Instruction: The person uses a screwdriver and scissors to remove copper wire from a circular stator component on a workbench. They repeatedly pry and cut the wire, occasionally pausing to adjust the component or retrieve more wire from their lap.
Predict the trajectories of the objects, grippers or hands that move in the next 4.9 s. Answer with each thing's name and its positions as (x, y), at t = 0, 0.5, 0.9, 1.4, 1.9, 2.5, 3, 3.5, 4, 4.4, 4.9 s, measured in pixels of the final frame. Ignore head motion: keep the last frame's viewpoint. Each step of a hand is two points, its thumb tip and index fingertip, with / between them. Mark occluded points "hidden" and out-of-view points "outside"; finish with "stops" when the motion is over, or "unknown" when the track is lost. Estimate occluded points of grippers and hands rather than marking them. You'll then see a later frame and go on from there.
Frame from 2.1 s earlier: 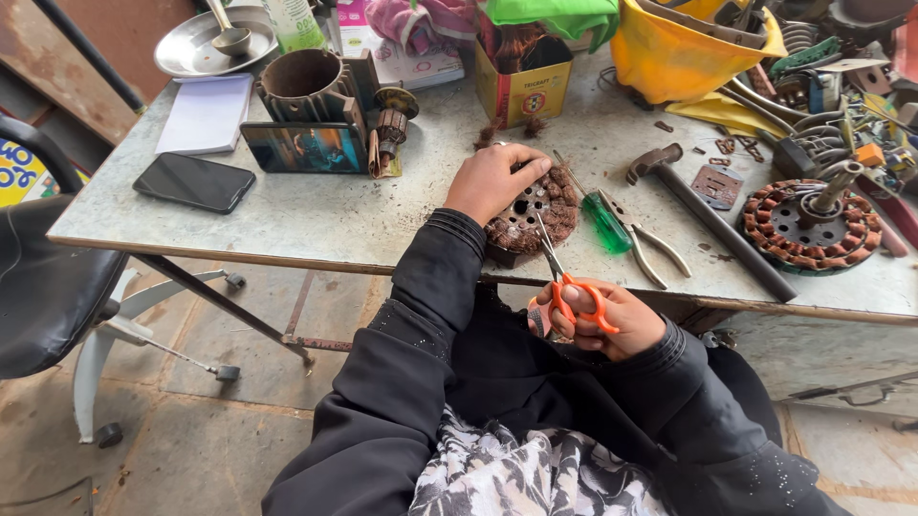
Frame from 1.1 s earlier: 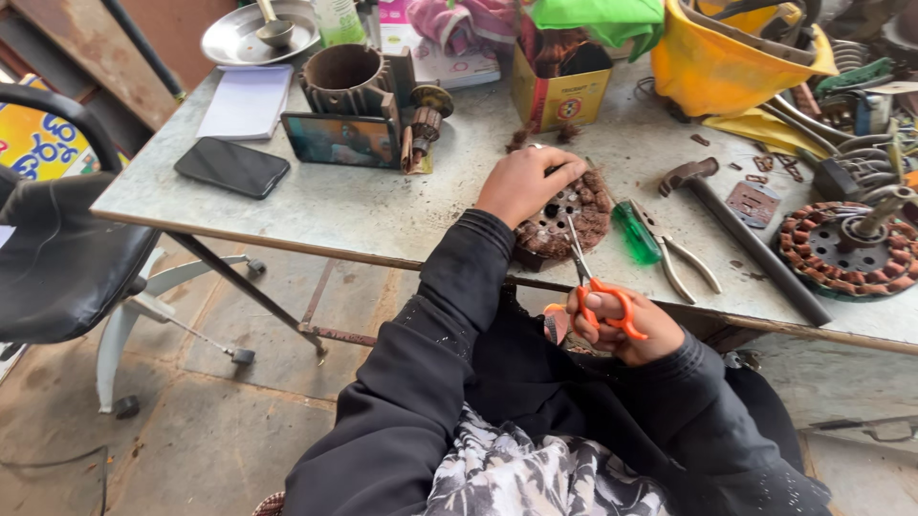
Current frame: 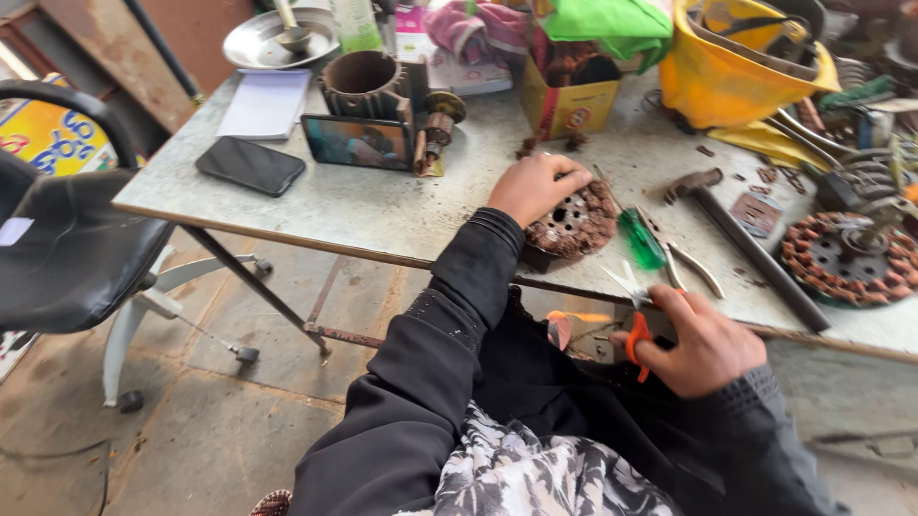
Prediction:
orange-handled scissors: (637, 318) (635, 304) (640, 301) (645, 303) (627, 296) (625, 284) (627, 290) (622, 313) (618, 302) (617, 290) (599, 296)
right hand: (624, 343)/(656, 292) (635, 331)/(655, 288) (642, 327)/(672, 294) (651, 330)/(669, 284) (636, 316)/(662, 298) (613, 306)/(638, 274) (618, 304)/(601, 300) (602, 340)/(626, 302) (592, 332)/(632, 308) (599, 312)/(631, 302) (600, 318)/(637, 301)

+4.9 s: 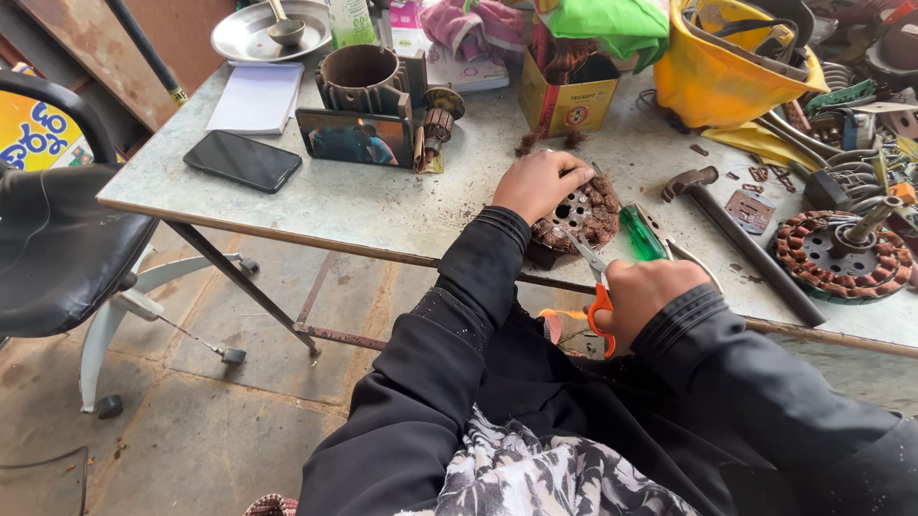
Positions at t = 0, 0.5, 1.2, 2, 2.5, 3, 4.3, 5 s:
orange-handled scissors: (601, 291) (626, 302) (705, 241) (692, 236) (704, 224) stops
green-handled screwdriver: (633, 222) (633, 222) (633, 222) (633, 222) (633, 222) (633, 222) (633, 222) (646, 236)
round stator with frayed copper windings: (569, 211) (571, 207) (568, 208) (564, 209) (565, 208) (558, 211) stops
right hand: (599, 314)/(635, 296) (617, 333)/(649, 282) (689, 263)/(735, 241) (686, 247)/(694, 240) (647, 256)/(656, 248) (646, 259)/(659, 242) (640, 268)/(643, 250) (641, 257)/(645, 234)

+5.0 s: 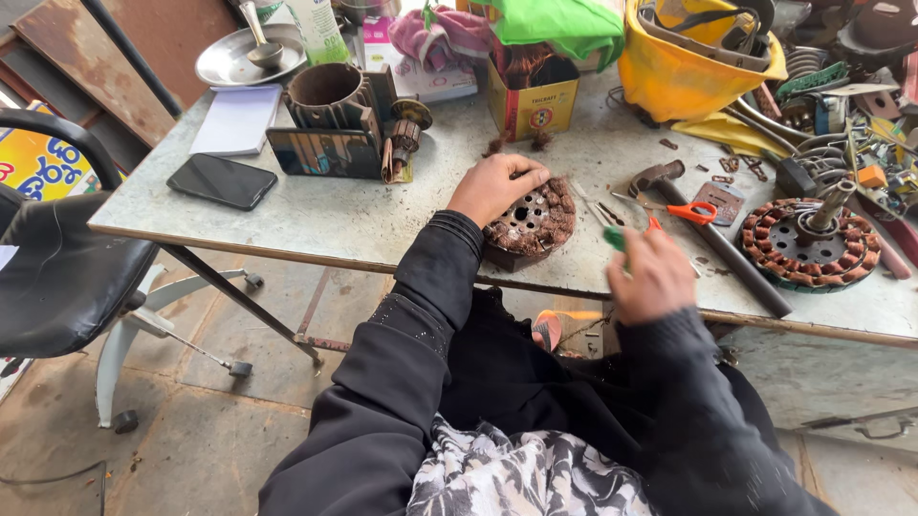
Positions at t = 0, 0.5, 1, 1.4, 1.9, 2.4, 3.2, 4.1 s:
green-handled screwdriver: (610, 232) (618, 309) (607, 316) (601, 318) (604, 314) (637, 274) (579, 235) (601, 216)
left hand: (547, 173)/(540, 171) (550, 174)/(544, 171) (549, 175)/(543, 173) (550, 176)/(543, 172) (551, 173)/(545, 170) (545, 167)/(537, 167) (541, 162)/(533, 166) (533, 180)/(497, 166)
right hand: (617, 253)/(620, 230) (627, 333)/(623, 288) (622, 340)/(612, 292) (614, 348)/(605, 305) (615, 334)/(611, 295) (627, 287)/(636, 265) (572, 243)/(580, 236) (584, 224)/(594, 225)

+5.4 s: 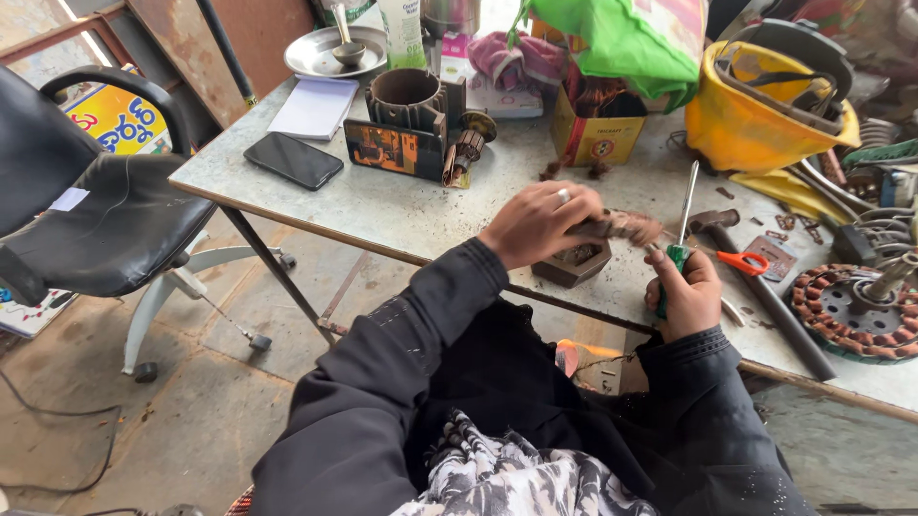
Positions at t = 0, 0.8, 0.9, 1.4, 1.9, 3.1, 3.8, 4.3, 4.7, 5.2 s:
green-handled screwdriver: (677, 248) (674, 254) (673, 254) (675, 255) (670, 255) (663, 256) (661, 256) (659, 254) (660, 253) (668, 251)
round stator with frayed copper windings: (605, 226) (574, 248) (574, 250) (574, 250) (573, 250) (551, 225) (546, 222) (548, 220) (550, 212) (599, 177)
left hand: (593, 241)/(592, 210) (533, 262)/(552, 224) (533, 270)/(554, 214) (578, 319)/(530, 208) (585, 297)/(531, 211) (543, 277)/(511, 164) (511, 194)/(519, 214) (524, 208)/(525, 225) (523, 204)/(523, 204) (584, 200)/(583, 167)
right hand: (659, 253)/(663, 256) (657, 261)/(660, 261) (655, 262)/(660, 262) (656, 261)/(661, 263) (643, 268)/(650, 257) (631, 269)/(640, 273) (634, 269)/(640, 269) (632, 267)/(638, 267) (633, 265)/(640, 267) (641, 262)/(647, 266)

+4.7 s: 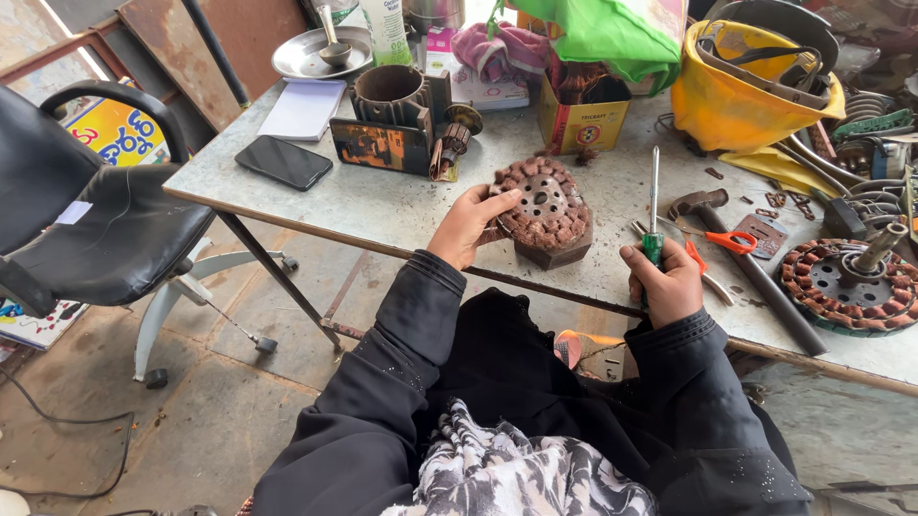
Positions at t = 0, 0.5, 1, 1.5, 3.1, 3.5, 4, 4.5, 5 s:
green-handled screwdriver: (653, 236) (658, 235) (637, 244) (649, 241) (636, 240) (637, 235) (623, 258) stops
round stator with frayed copper windings: (539, 201) (581, 163) (577, 237) (551, 230) (558, 231) (567, 225) stops
left hand: (512, 194)/(513, 194) (572, 186)/(568, 153) (507, 261)/(546, 246) (494, 254)/(531, 217) (524, 277)/(507, 190) (514, 262)/(487, 183) (489, 224)/(484, 217) (478, 222)/(487, 218) (483, 214)/(490, 209)
right hand: (626, 250)/(633, 252) (634, 247)/(640, 251) (608, 263)/(620, 261) (608, 253)/(614, 259) (614, 260)/(635, 232) (614, 255)/(641, 220) (625, 269)/(648, 233) (598, 335)/(655, 287) (605, 350)/(652, 303)

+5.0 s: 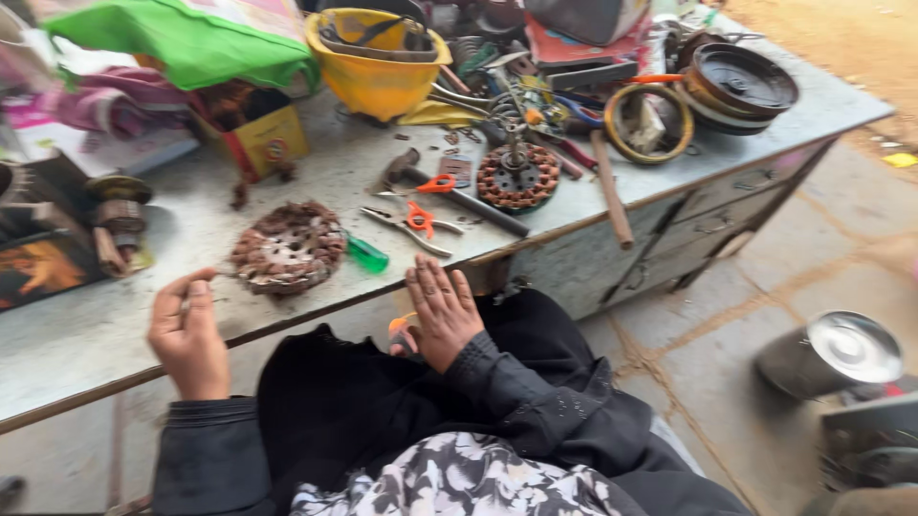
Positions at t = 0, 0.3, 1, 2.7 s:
left hand: (201, 284)/(208, 274) (209, 283)/(213, 276) (203, 294)/(213, 287) (176, 285)/(191, 270)
right hand: (405, 328)/(412, 268) (417, 328)/(416, 269) (411, 325)/(411, 270) (901, 217)/outside

